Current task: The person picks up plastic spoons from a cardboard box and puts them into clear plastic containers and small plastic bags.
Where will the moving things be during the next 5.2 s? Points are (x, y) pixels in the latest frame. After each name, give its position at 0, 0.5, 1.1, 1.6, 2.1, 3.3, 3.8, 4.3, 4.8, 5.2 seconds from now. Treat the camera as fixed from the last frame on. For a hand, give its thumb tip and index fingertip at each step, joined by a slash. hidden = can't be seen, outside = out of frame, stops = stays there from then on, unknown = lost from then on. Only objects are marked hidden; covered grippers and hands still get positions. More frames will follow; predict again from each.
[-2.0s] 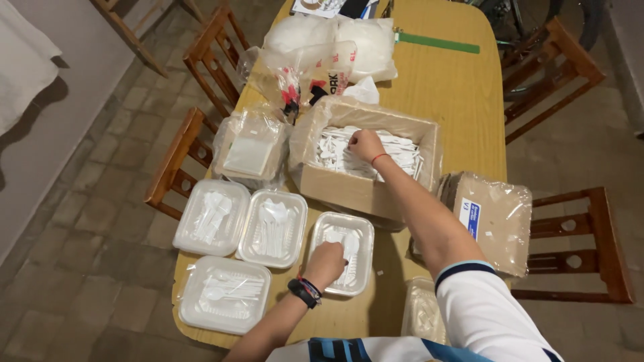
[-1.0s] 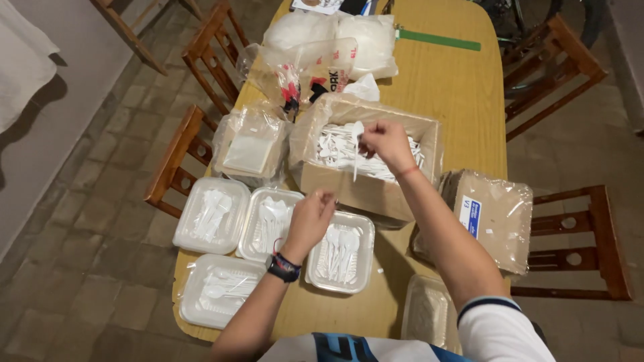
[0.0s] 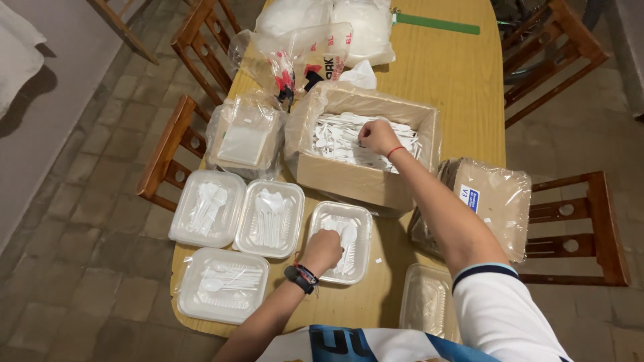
white plastic spoon: hidden hidden (364, 159) (334, 184) (347, 233) hidden hidden hidden hidden hidden
white plastic spoon: hidden hidden hidden hidden hidden (340, 181) (347, 232) hidden hidden hidden
left hand: (341, 250)/(332, 251) (345, 245)/(333, 246) (333, 188)/(338, 186) (337, 190)/(338, 196) (341, 241)/(336, 244) (341, 183)/(339, 186) (347, 234)/(339, 240) (345, 246)/(332, 250) (326, 207)/(337, 206) (345, 213)/(356, 219)
right hand: (362, 139)/(361, 138) (329, 150)/(333, 147) (371, 154)/(371, 150) (379, 165)/(378, 163) (363, 142)/(359, 136) (345, 204)/(345, 190) (374, 138)/(374, 134) (357, 140)/(354, 140) (376, 135)/(375, 135) (369, 212)/(362, 207)

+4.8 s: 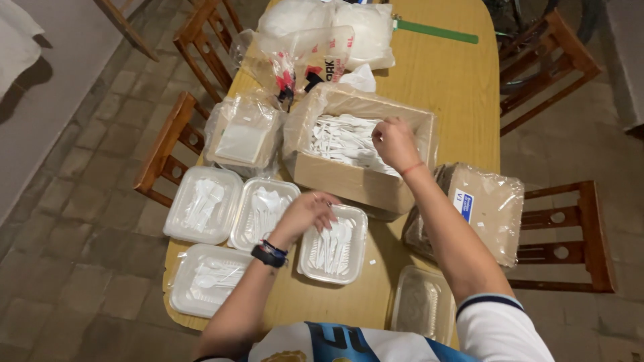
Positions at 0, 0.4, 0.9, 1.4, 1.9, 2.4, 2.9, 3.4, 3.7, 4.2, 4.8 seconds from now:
white plastic spoon: hidden (346, 217) (336, 235) hidden hidden hidden hidden hidden hidden hidden hidden
white plastic spoon: hidden hidden hidden hidden hidden (353, 173) (337, 185) (340, 228) hidden hidden hidden
white plastic spoon: hidden hidden hidden hidden hidden hidden hidden hidden hidden (370, 147) (350, 201)
left hand: (326, 206)/(336, 206) (345, 213)/(355, 219) (333, 238)/(331, 241) (334, 243)/(329, 227) (338, 197)/(339, 198) (355, 175)/(353, 175) (337, 188)/(337, 193) (343, 242)/(336, 242) (342, 239)/(334, 238) (340, 180)/(335, 174) (348, 207)/(346, 207)
right hand: (377, 137)/(376, 137) (369, 213)/(362, 208) (355, 141)/(357, 137) (346, 138)/(347, 137) (374, 148)/(378, 147) (364, 195)/(367, 197) (385, 156)/(389, 156) (355, 151)/(351, 144) (356, 148)/(351, 146) (379, 146)/(374, 142) (367, 168)/(367, 162)

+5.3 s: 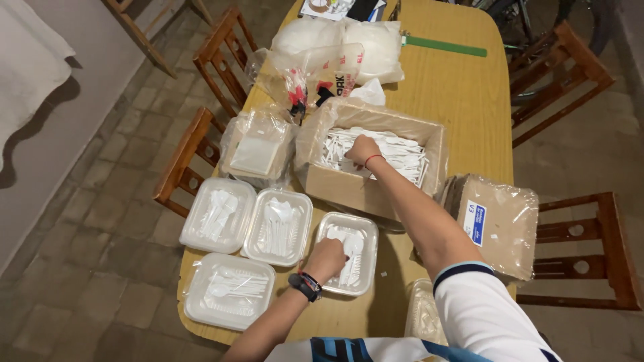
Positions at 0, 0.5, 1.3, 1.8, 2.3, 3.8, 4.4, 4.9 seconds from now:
white plastic spoon: hidden hidden (343, 214) (337, 248) hidden hidden hidden hidden
left hand: (348, 257)/(337, 265) (350, 246)/(343, 255) (346, 220)/(346, 224) (349, 269)/(338, 252) (350, 268)/(338, 255) (344, 266)/(338, 267) (343, 236)/(338, 237) (349, 231)/(351, 229)
right hand: (346, 154)/(354, 160) (351, 162)/(358, 168) (361, 177)/(361, 180) (333, 164)/(344, 159) (364, 153)/(362, 150) (394, 151)/(394, 149) (405, 149)/(405, 149) (401, 158)/(404, 154)

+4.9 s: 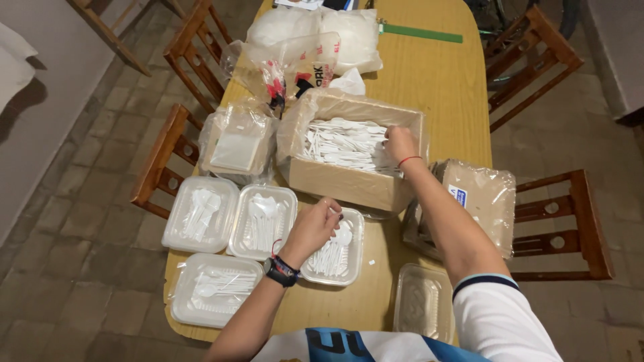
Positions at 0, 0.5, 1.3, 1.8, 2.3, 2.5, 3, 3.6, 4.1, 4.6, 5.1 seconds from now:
white plastic spoon: hidden hidden (348, 213) (327, 234) hidden hidden hidden hidden hidden hidden hidden
white plastic spoon: hidden hidden hidden hidden hidden (391, 163) (355, 185) (332, 235) hidden hidden hidden
left hand: (337, 213)/(338, 211) (330, 215)/(331, 213) (345, 218)/(344, 221) (337, 247)/(326, 257) (335, 219)/(331, 221) (339, 183)/(342, 166) (342, 192)/(347, 189) (339, 248)/(331, 247) (337, 245)/(330, 242) (270, 238)/(278, 233) (260, 269)/(264, 265)
right hand: (385, 141)/(388, 137) (396, 133)/(391, 132) (397, 147)/(400, 148) (385, 151)/(383, 151) (394, 149)/(395, 146) (384, 167)/(384, 161) (384, 178)/(378, 165) (363, 149)/(369, 144) (374, 137)/(374, 137) (365, 204)/(354, 199) (340, 222)/(336, 215)

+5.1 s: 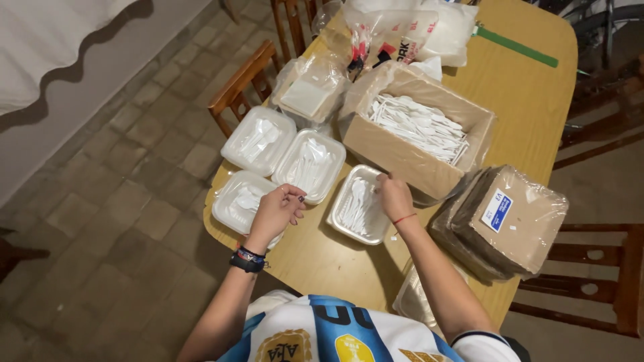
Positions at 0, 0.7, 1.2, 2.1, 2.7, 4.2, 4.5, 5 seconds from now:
stack of small clear plastic bags: (305, 97) (315, 88) (320, 96) (373, 119) (367, 148) (362, 154) (361, 155) (364, 163)
left hand: (299, 199)/(303, 198) (321, 93)/(300, 73) (319, 95)/(301, 79) (338, 130)/(342, 118) (353, 148)/(351, 128) (349, 151)/(354, 133) (352, 153)/(350, 114) (354, 163)/(357, 154)
right hand: (381, 188)/(378, 180) (380, 234)/(383, 227) (380, 224)/(383, 218) (423, 102)/(422, 90) (388, 150)/(386, 138) (380, 151)/(382, 136) (372, 156)/(366, 143) (381, 152)/(378, 146)

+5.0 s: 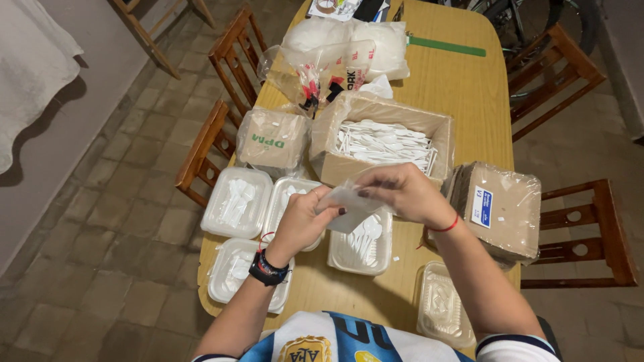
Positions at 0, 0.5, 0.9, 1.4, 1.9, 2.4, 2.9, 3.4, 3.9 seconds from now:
stack of small clear plastic bags: (349, 206) (352, 207) (349, 208) (351, 212) (353, 212) (354, 214) (358, 208) (359, 211) (363, 228)
left hand: (340, 210)/(340, 199) (346, 210)/(333, 197) (346, 205)/(330, 200) (349, 211)/(331, 199) (354, 216)/(336, 194) (345, 206)/(341, 194) (344, 207)/(342, 191) (347, 210)/(344, 193) (353, 209)/(362, 187)
right hand: (364, 194)/(360, 189) (374, 185)/(377, 180) (370, 195)/(364, 187) (359, 199)/(363, 189) (364, 190)/(364, 186) (361, 193)/(370, 185) (385, 178)/(378, 175) (373, 191)/(375, 186) (385, 180)/(381, 174)

